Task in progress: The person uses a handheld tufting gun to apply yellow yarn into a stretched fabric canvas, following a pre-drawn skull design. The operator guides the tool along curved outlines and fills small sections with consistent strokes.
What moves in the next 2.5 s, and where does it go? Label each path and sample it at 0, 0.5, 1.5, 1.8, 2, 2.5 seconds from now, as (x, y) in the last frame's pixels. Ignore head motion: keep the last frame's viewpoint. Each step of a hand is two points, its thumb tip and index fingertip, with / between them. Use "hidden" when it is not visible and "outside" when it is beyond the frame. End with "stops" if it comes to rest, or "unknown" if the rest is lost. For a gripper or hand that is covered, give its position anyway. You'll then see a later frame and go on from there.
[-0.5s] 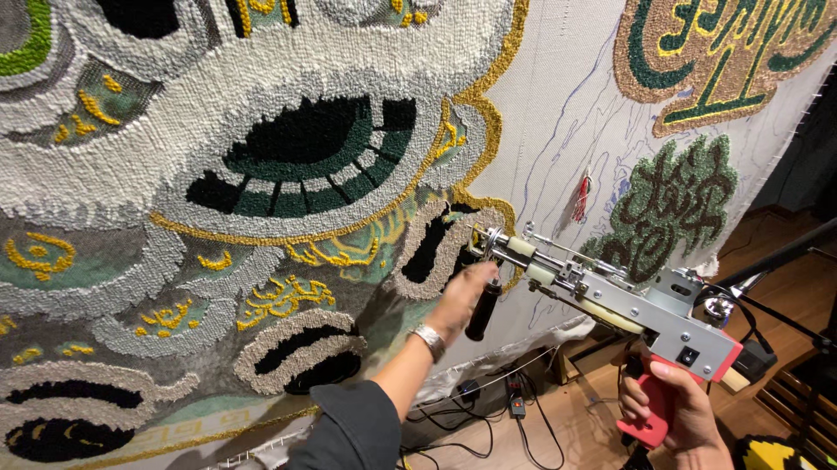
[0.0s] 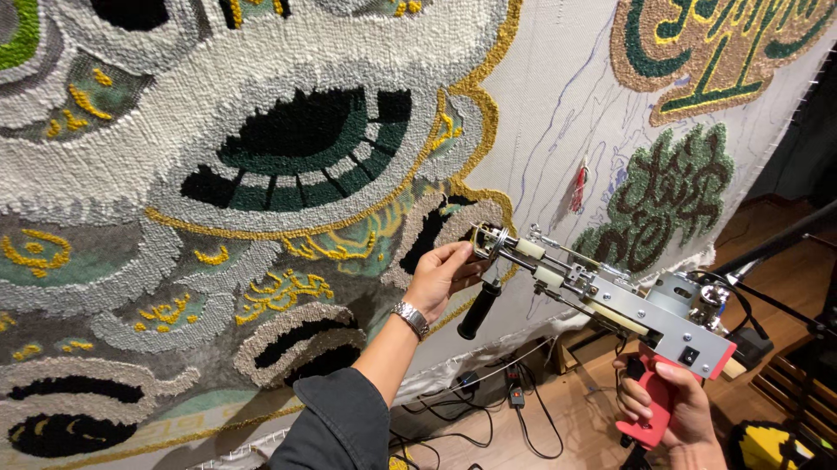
tufting gun with red handle: (623, 308) (617, 310) (610, 310) (607, 302) (597, 294) (585, 282)
left hand: (465, 247)/(475, 248) (449, 242)/(454, 242) (433, 237)/(437, 207) (421, 241)/(440, 203) (422, 240)/(438, 199) (496, 303)/(475, 276)
right hand: (664, 367)/(636, 360) (664, 372)/(620, 372) (655, 372)/(613, 372) (648, 360)/(607, 359) (640, 347)/(599, 348) (663, 316)/(594, 333)

